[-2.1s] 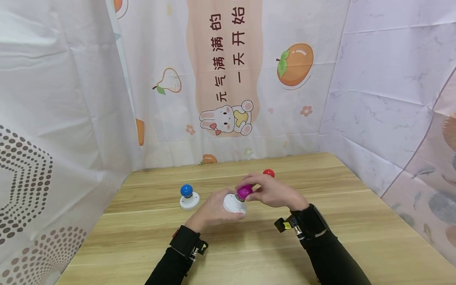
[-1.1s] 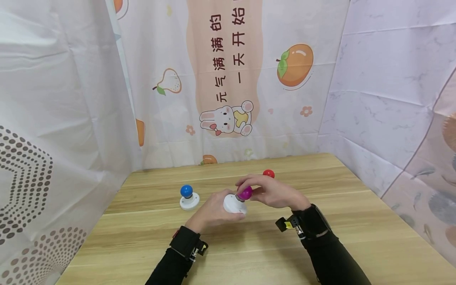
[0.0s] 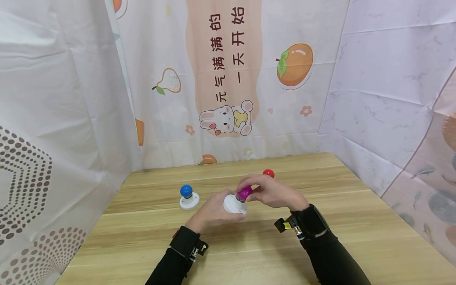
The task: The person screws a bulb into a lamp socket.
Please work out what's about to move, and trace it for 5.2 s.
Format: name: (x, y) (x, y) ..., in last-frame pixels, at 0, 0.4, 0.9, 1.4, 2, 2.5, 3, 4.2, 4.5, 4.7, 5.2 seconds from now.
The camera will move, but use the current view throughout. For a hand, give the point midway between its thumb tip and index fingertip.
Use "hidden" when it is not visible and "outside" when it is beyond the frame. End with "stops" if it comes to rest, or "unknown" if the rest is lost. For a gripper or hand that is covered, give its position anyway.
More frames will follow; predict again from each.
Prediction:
purple light bulb: (244, 192) (244, 192) (244, 192) (245, 191) (245, 190) (240, 186) (236, 181) (238, 178) (236, 180) (236, 184) (238, 190)
round white lamp socket: (234, 204) (234, 205) (234, 204) (235, 205) (236, 205) (234, 201) (233, 196) (237, 190) (236, 191) (237, 195) (238, 201)
left hand: (246, 207) (246, 207) (245, 207) (246, 207) (247, 206) (243, 202) (241, 196) (241, 193) (241, 194) (241, 198) (244, 207)
right hand: (246, 199) (243, 197) (241, 195) (241, 194) (241, 193) (246, 186) (244, 199) (241, 195) (239, 196) (240, 201) (243, 208)

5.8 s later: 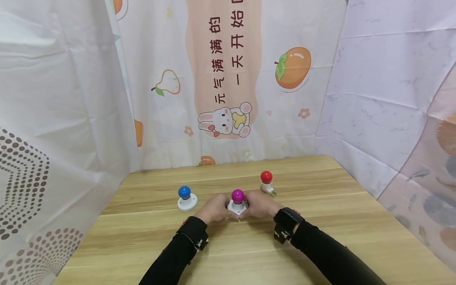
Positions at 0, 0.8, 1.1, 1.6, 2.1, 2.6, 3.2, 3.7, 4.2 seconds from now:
purple light bulb: (238, 196) (236, 191) (236, 187) stops
round white lamp socket: (237, 207) (236, 201) (235, 198) (235, 194) stops
left hand: (240, 216) (237, 209) (235, 205) (234, 202) (235, 200) (234, 201) (234, 204) (231, 193) unknown
right hand: (242, 212) (244, 207) (244, 202) (242, 199) (241, 198) (242, 199) (248, 200) (249, 193) unknown

